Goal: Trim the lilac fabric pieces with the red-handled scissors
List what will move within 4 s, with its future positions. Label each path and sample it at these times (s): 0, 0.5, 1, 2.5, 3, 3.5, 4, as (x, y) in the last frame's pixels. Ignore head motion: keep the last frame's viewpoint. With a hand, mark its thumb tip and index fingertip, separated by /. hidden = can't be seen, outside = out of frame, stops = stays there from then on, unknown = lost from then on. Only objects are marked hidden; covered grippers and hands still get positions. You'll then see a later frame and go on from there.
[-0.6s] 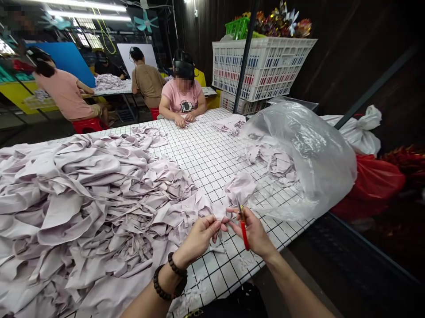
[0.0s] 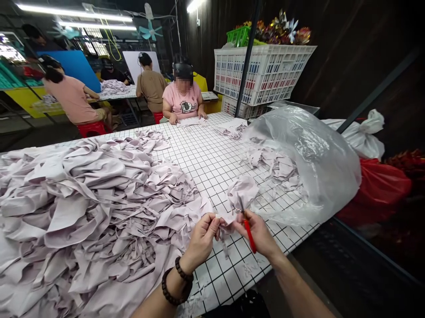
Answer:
red-handled scissors: (246, 224) (244, 234) (244, 235) (257, 216) (241, 202) (225, 184) (245, 222)
lilac fabric piece: (241, 193) (241, 195) (241, 195) (243, 195) (231, 211) (235, 210) (230, 217)
lilac fabric piece: (197, 215) (197, 216) (197, 217) (180, 219) stops
left hand: (219, 219)/(223, 223) (224, 224)/(228, 230) (225, 225)/(229, 233) (231, 193)/(230, 195) (220, 224)/(230, 226) (214, 210)/(219, 210) (218, 217)/(226, 221)
right hand: (232, 225)/(240, 225) (237, 240)/(248, 237) (237, 240)/(251, 240) (255, 218)/(258, 218) (241, 206)/(237, 201) (227, 187)/(226, 186) (241, 223)/(243, 222)

